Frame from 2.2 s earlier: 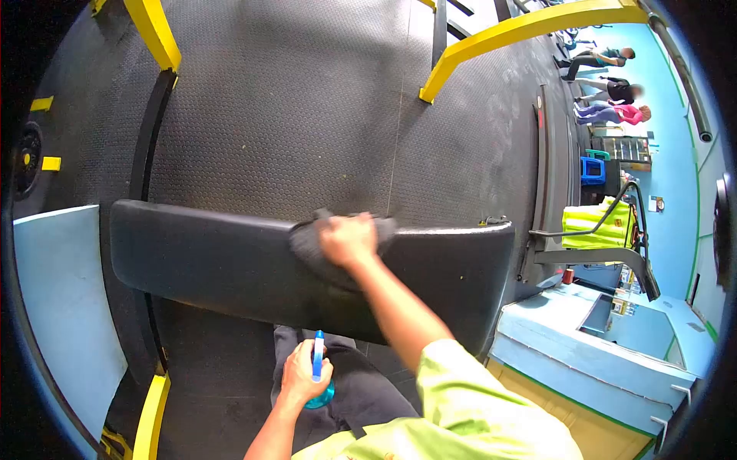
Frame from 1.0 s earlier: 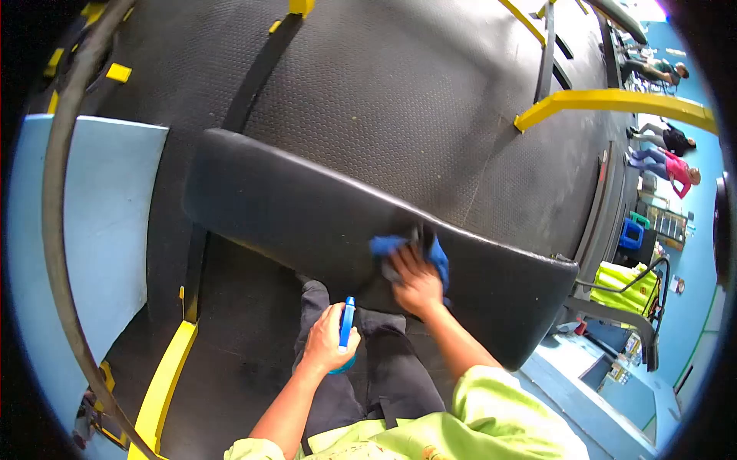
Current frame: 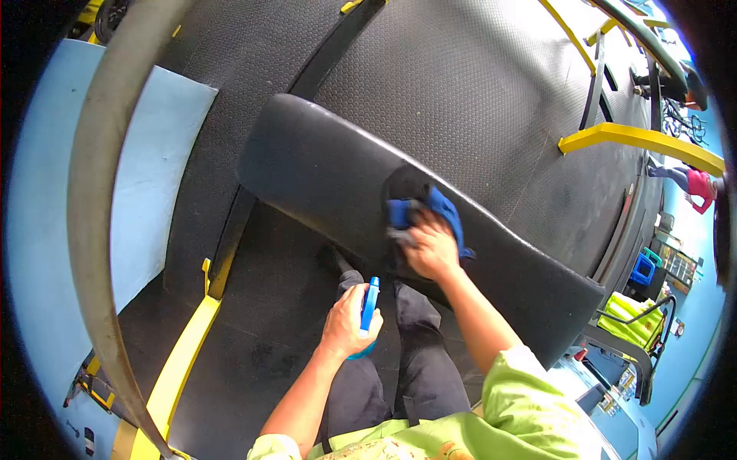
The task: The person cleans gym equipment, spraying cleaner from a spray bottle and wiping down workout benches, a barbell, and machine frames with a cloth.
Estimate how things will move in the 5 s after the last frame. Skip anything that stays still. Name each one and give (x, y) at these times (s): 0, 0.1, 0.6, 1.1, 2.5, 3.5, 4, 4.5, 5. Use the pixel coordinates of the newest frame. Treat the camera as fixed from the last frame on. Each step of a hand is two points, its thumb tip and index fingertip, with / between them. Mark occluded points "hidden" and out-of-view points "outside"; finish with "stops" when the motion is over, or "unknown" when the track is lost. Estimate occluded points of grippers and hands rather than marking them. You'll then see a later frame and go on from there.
teal spray bottle with blue nozzle: (367, 319) (360, 320) (358, 329) (366, 331) (348, 312) (337, 263) (303, 257) (286, 289) (277, 294)
gray and blue cleaning cloth: (424, 224) (451, 220) (489, 272) (447, 262) (369, 154) (317, 116) (314, 106) (284, 102) (322, 137)
left hand: (376, 312)/(371, 292) (368, 313)/(363, 292) (367, 324)/(363, 302) (374, 327)/(371, 307) (356, 297)/(346, 280) (341, 246)/(335, 237) (309, 244)/(301, 228) (293, 277)/(286, 260) (284, 281)/(277, 264)
right hand: (404, 246)/(405, 225) (430, 217)/(438, 194) (457, 274)/(476, 250) (410, 276)/(428, 250) (354, 160)/(374, 129) (308, 124)/(319, 103) (280, 118)/(300, 95) (265, 112)/(282, 102) (291, 150)/(303, 120)

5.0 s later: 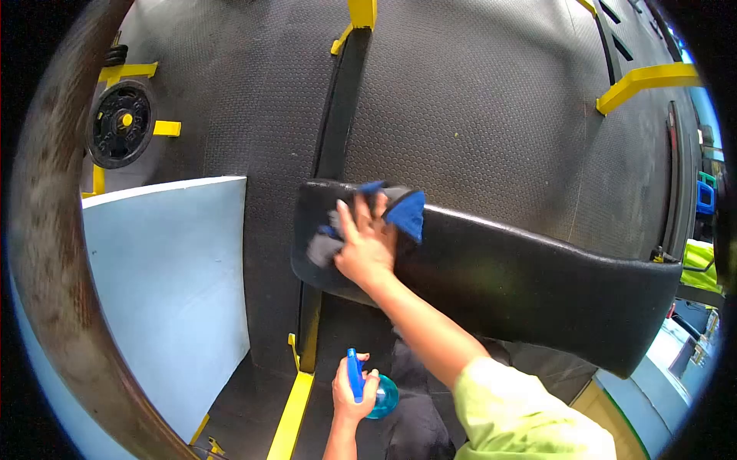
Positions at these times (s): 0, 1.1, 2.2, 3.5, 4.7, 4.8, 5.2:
teal spray bottle with blue nozzle: (368, 388) (347, 402) (362, 408) (463, 454) outside outside outside
gray and blue cleaning cloth: (368, 221) (303, 239) (488, 316) (457, 431) outside outside outside
left hand: (373, 374)/(362, 359) (352, 390)/(340, 375) (369, 396)/(359, 379) (474, 442)/(476, 426) outside outside outside
right hand: (341, 245)/(342, 209) (293, 284)/(292, 270) (481, 348)/(472, 334) (463, 427)/(463, 412) outside outside outside

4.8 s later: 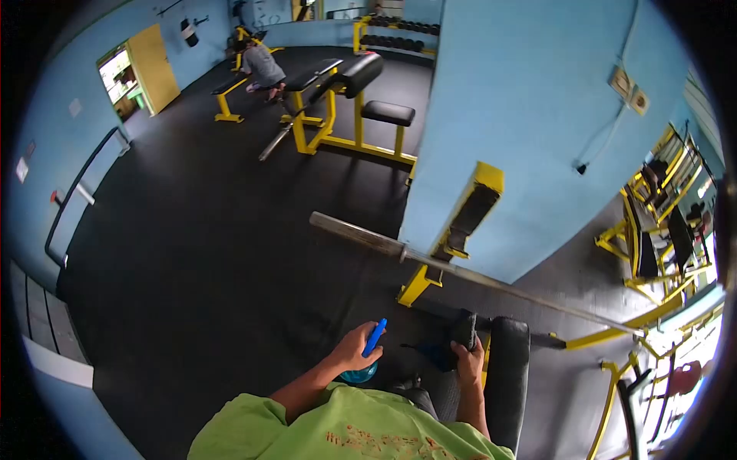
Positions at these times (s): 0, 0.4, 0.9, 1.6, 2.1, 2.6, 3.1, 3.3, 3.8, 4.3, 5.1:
teal spray bottle with blue nozzle: (366, 353) (374, 319) (342, 285) (321, 252) (310, 263) (295, 275) (286, 274) (291, 269) (345, 268) (395, 289) (416, 295)
gray and blue cleaning cloth: (454, 344) (414, 258) (417, 258) (385, 250) (368, 246) (309, 224) (314, 249) (325, 283) (444, 276) (459, 279) (472, 240)
left hand: (382, 350)/(382, 330) (388, 314)/(383, 296) (355, 283)/(349, 268) (331, 251)/(330, 237) (318, 257)/(315, 247) (302, 272)/(296, 264) (293, 270)/(287, 261) (298, 266)/(294, 256) (354, 269)/(357, 257) (406, 288)/(407, 276) (429, 292)/(424, 278)
right hand: (454, 345)/(459, 335) (420, 276)/(426, 254) (421, 268)/(421, 257) (383, 262)/(391, 238) (373, 261)/(377, 237) (317, 232)/(320, 215) (315, 261)/(311, 256) (334, 285)/(335, 279) (439, 281)/(452, 279) (459, 285)/(472, 267) (455, 256)/(454, 243)

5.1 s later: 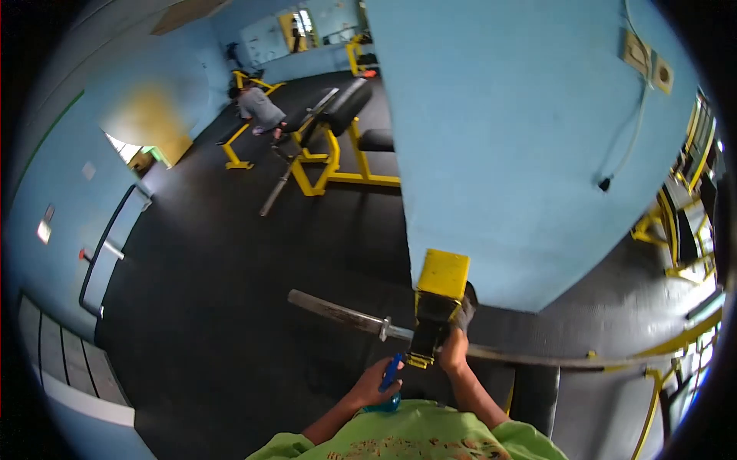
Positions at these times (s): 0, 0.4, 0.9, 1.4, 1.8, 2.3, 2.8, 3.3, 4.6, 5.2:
teal spray bottle with blue nozzle: (387, 385) (385, 382) (368, 375) (309, 359) (290, 355) (305, 357) (300, 354) (305, 356) (305, 367) (332, 391)
gray and blue cleaning cloth: (465, 308) (468, 310) (416, 279) (424, 272) (407, 329) (410, 326) (420, 314) (436, 371) (414, 358) (400, 343)
left hand: (402, 383)/(399, 365) (399, 381)/(396, 363) (381, 376)/(380, 355) (318, 360)/(320, 341) (299, 358)/(302, 341) (313, 362)/(318, 345) (310, 358)/(313, 342) (316, 359)/(319, 342) (314, 372)/(318, 356) (342, 389)/(344, 376)
right hand: (443, 329)/(442, 314) (455, 312)/(441, 310) (411, 286)/(412, 266) (412, 302)/(425, 279) (393, 352)/(399, 350) (405, 341)/(420, 327) (419, 333)/(429, 322) (438, 391)/(457, 378) (416, 371)/(424, 360) (435, 352)/(424, 340)

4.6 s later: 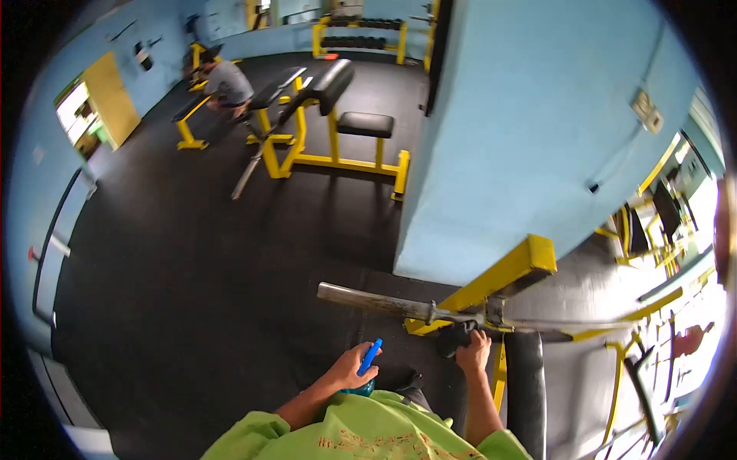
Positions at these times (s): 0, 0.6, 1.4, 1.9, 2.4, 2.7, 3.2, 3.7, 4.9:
teal spray bottle with blue nozzle: (364, 368) (398, 385) (470, 389) (494, 368) (562, 344) (578, 343) (555, 375) outside hidden
gray and blue cleaning cloth: (457, 337) (439, 325) (557, 320) (587, 321) (584, 325) (611, 320) (574, 359) outside hidden
left hand: (377, 370)/(377, 352) (407, 381)/(405, 367) (474, 384)/(474, 371) (501, 364)/(501, 350) (565, 344)/(564, 333) (580, 344)/(578, 334) (559, 376)/(562, 364) outside unknown
right hand: (462, 348)/(467, 337) (469, 329)/(458, 319) (544, 319)/(550, 317) (577, 322)/(584, 321) (576, 331)/(583, 322) (611, 322)/(614, 320) (575, 361)/(575, 360) outside/(547, 457) unknown

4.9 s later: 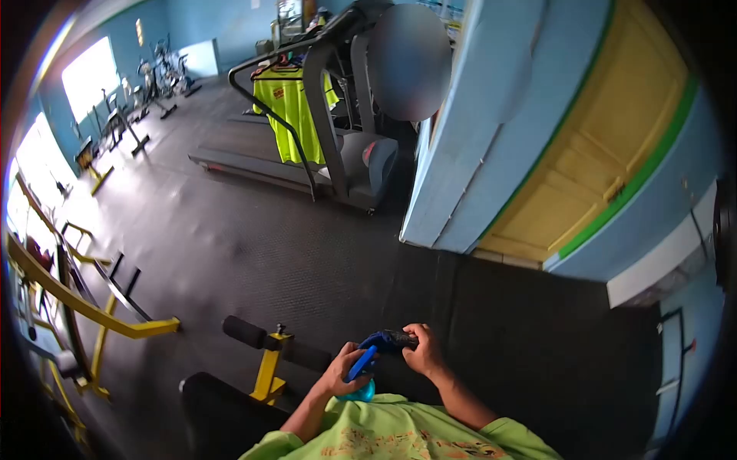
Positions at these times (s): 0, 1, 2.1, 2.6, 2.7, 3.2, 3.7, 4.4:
teal spray bottle with blue nozzle: (359, 375) (251, 223) (155, 362) (186, 425) (186, 430) outside hidden hidden
gray and blue cleaning cloth: (389, 343) (227, 204) (124, 381) outside outside hidden hidden hidden
left hand: (369, 380)/(374, 355) (257, 222)/(244, 207) (146, 364)/(153, 381) (183, 429)/(199, 442) (184, 435)/(201, 447) outside unknown
right hand: (407, 347)/(406, 331) (221, 186)/(215, 202) (104, 387)/(117, 396) outside outside unknown

